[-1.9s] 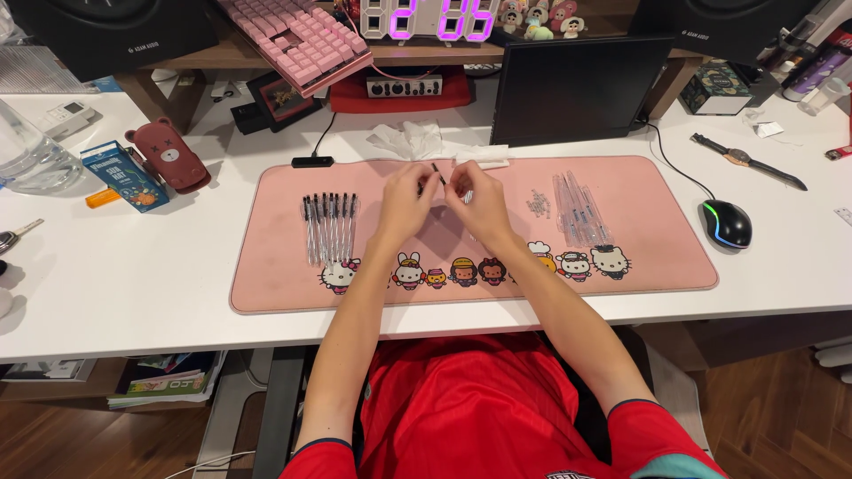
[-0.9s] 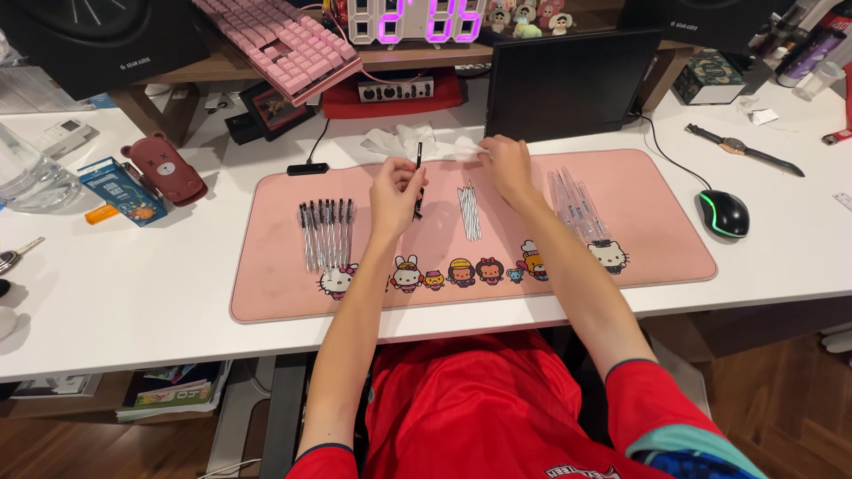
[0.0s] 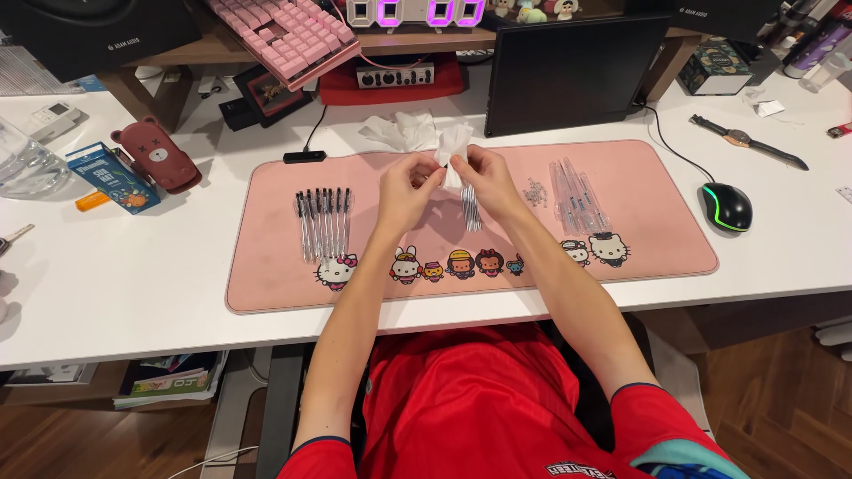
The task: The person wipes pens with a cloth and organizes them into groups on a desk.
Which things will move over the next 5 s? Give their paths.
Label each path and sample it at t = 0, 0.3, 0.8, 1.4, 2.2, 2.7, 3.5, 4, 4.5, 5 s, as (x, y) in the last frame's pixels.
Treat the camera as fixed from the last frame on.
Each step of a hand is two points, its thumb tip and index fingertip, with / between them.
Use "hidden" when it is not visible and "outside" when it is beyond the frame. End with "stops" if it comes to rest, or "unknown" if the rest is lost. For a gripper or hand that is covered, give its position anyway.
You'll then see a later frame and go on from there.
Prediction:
white wiping cloth: (454, 150) (455, 153) (456, 147) (457, 147) (471, 137) (457, 147) stops
left hand: (444, 168)/(441, 165) (446, 177)/(442, 168) (439, 168)/(436, 162) (442, 166)/(436, 155) (423, 152)/(424, 143) (443, 172)/(431, 157) (439, 165)/(441, 184) (437, 164)/(440, 183) (444, 177)/(440, 180) (437, 166)/(439, 185)
right hand: (453, 159)/(452, 161) (452, 161)/(453, 164) (458, 154)/(456, 156) (455, 155)/(453, 156) (468, 145)/(465, 143) (455, 157)/(451, 151) stops

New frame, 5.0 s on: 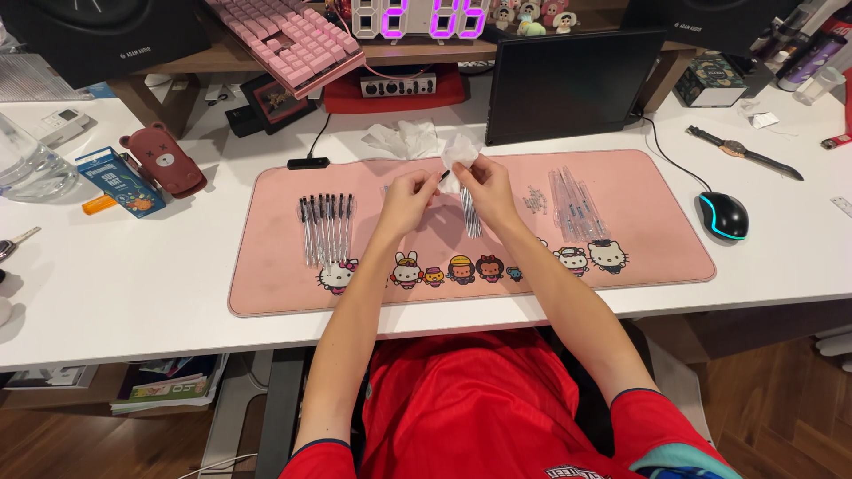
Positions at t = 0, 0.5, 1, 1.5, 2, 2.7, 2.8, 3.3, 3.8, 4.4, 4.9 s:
small black pen part: (443, 174) (446, 172) (446, 173) (446, 173) (444, 170) (432, 153) (433, 153) (440, 163) (453, 167) (454, 166) (465, 160)
white wiping cloth: (459, 154) (462, 151) (462, 151) (461, 152) (467, 148) (480, 144) (475, 140) (457, 138) stops
clear pen barrel: (386, 192) (386, 192) (386, 192) (386, 192) (386, 192) (386, 192) (386, 192) (386, 192) (386, 192) (388, 190) (428, 199)
left hand: (438, 172)/(439, 191) (440, 168)/(440, 190) (449, 180)/(437, 185) (442, 172)/(440, 188) (431, 169)/(434, 186) (415, 158)/(422, 178) (417, 160)/(422, 179) (427, 166)/(430, 182) (402, 158)/(409, 171) (387, 186)/(378, 189) (435, 180)/(444, 183)
right hand: (454, 167)/(455, 157) (456, 163)/(457, 156) (457, 165)/(457, 157) (456, 164)/(457, 156) (463, 160)/(461, 153) (488, 150)/(489, 142) (493, 149)/(487, 142) (454, 162)/(448, 148) (468, 159)/(464, 151) (467, 159)/(466, 145) (479, 149)/(480, 142)

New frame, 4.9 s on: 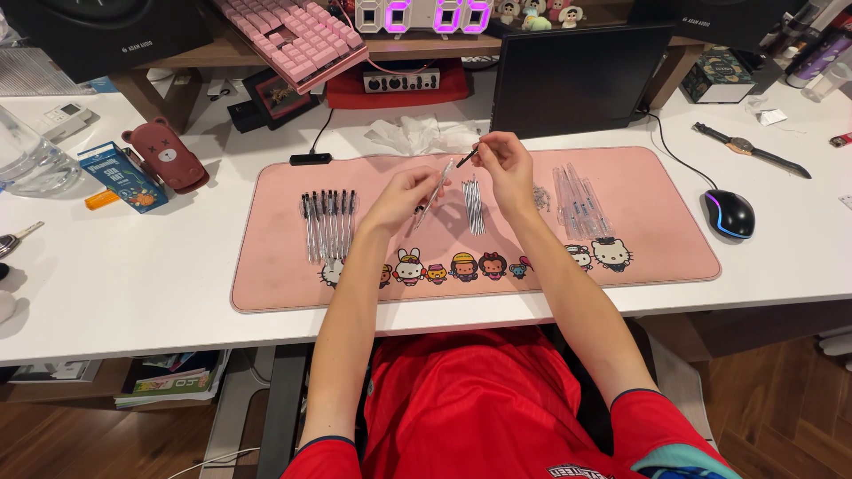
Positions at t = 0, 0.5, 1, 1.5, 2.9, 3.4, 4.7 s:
small black pen part: (467, 157) (472, 151) (470, 154) (461, 161) (450, 171) (461, 158) (459, 152)
clear pen barrel: (430, 196) (435, 197) (436, 197) (431, 200) (426, 202) (447, 191) (450, 185)
left hand: (437, 177)/(446, 180) (445, 179)/(452, 185) (448, 180)/(455, 187) (444, 176)/(451, 185) (440, 178)/(445, 187) (451, 179)/(462, 187) (453, 184)/(460, 183)
right hand: (482, 146)/(482, 138) (488, 142)/(486, 132) (481, 145)/(480, 135) (469, 153)/(470, 145) (457, 165)/(456, 159) (463, 157)/(467, 139) (453, 169)/(460, 134)

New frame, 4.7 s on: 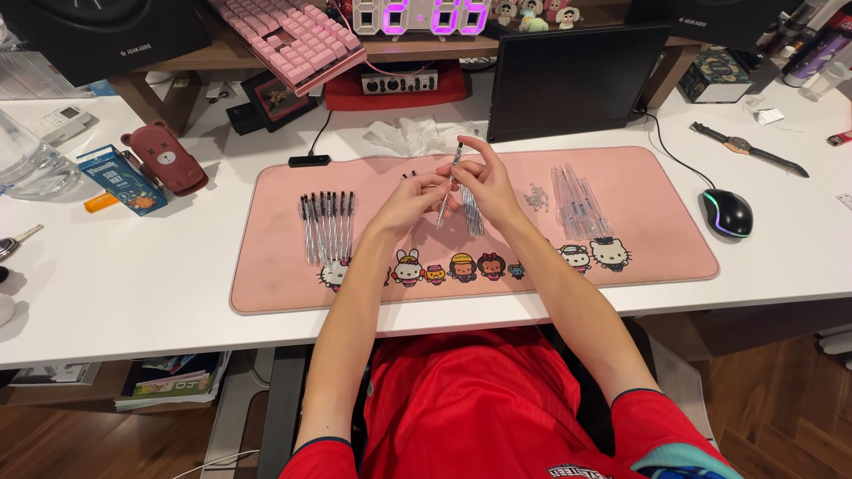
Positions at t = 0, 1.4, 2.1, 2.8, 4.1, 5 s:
small black pen part: (458, 153) (469, 150) (449, 163) (426, 180) (409, 151) (416, 150)
clear pen barrel: (449, 186) (449, 169) (425, 154) (451, 166) (424, 175) (425, 182)
left hand: (452, 185)/(459, 184) (441, 181)/(445, 170) (418, 154)/(421, 151) (423, 152)/(444, 166) (410, 152)/(400, 127) (417, 160)/(410, 132)
right hand: (452, 170)/(458, 135) (464, 153)/(462, 143) (453, 169)/(457, 161) (476, 149)/(471, 150) (449, 173)/(444, 188) (460, 162)/(450, 165)

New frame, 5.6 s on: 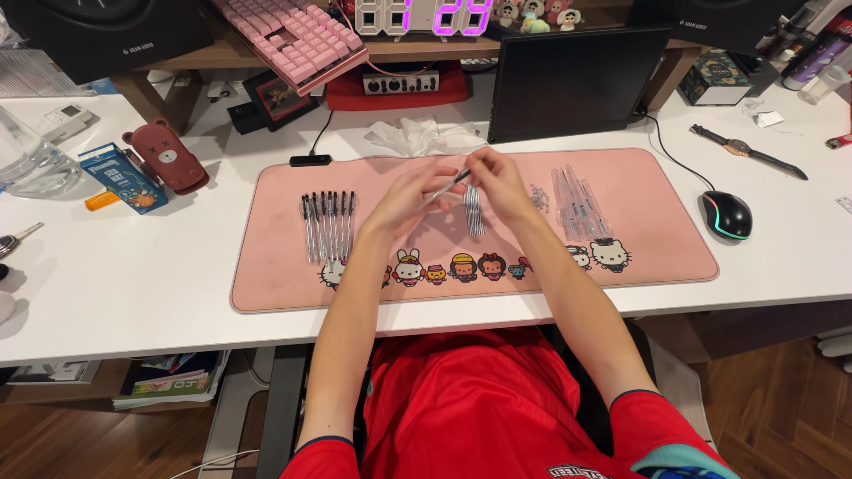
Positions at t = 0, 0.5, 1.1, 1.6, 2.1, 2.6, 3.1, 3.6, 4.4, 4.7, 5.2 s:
small black pen part: (462, 176) (493, 147) (466, 191) (397, 175) (312, 184) stops
white wiping cloth: (462, 137) (462, 137) (462, 137) (462, 137) (462, 137) (462, 137) (462, 137) (462, 137) (462, 137) (425, 131) (434, 130)
clear pen barrel: (445, 189) (466, 152) (465, 220) (394, 205) (313, 211) stops
clear pen barrel: hidden hidden hidden hidden hidden hidden (564, 199) (588, 152) (392, 118) (389, 118) (412, 125)
left hand: (439, 165)/(458, 169) (385, 139)/(430, 153) (467, 215)/(467, 217) (384, 215)/(371, 217) (360, 221)/(339, 226) (377, 148)/(368, 166) (363, 150)/(349, 177) (391, 164)/(380, 188) (388, 151)/(390, 155) (385, 152)/(385, 155) (407, 161)/(405, 163)
right hand: (469, 156)/(464, 161) (507, 134)/(501, 140) (459, 166)/(451, 156) (481, 156)/(479, 149) (485, 157)/(482, 151) (511, 154)/(511, 151) (557, 183)/(572, 187) (591, 164)/(601, 163) (425, 133)/(428, 112) (447, 135)/(449, 126) (461, 125)/(466, 125)

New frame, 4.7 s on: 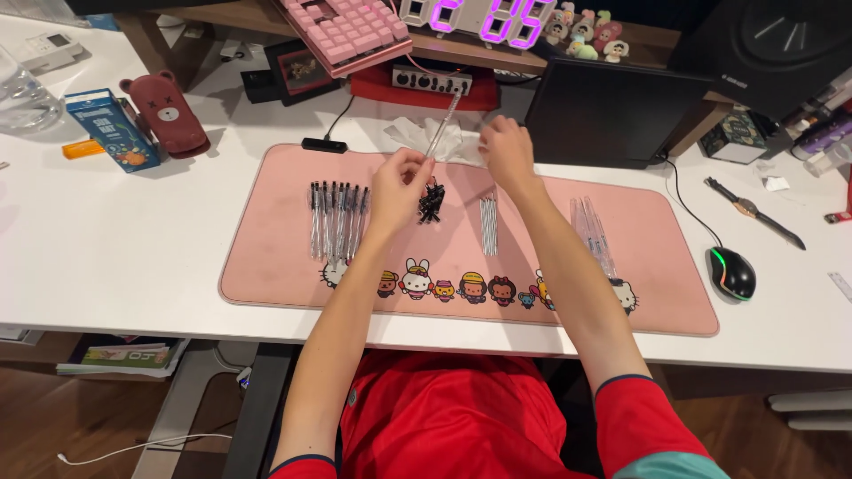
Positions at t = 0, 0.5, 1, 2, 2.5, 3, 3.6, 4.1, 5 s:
white wiping cloth: (469, 145) (486, 151) (495, 167) (520, 173) (524, 175) (535, 175) (543, 172) (499, 186) (529, 176)
clear pen barrel: (442, 128) (470, 143) (484, 153) (480, 190) (477, 191) (473, 184) (426, 199) (461, 186) (480, 189)
left hand: (432, 163)/(429, 165) (458, 178)/(454, 179) (464, 189)/(465, 189) (482, 202)/(481, 204) (483, 202)/(479, 203) (470, 195)/(467, 179) (419, 156)/(429, 160) (471, 189)/(453, 190) (471, 192)/(474, 203)
right hand: (482, 150)/(487, 141) (507, 146)/(511, 147) (509, 161)/(486, 149) (507, 160)/(499, 157) (500, 159)/(495, 159) (515, 155)/(508, 156) (527, 155)/(521, 153) (470, 187)/(466, 173) (499, 164)/(495, 153)

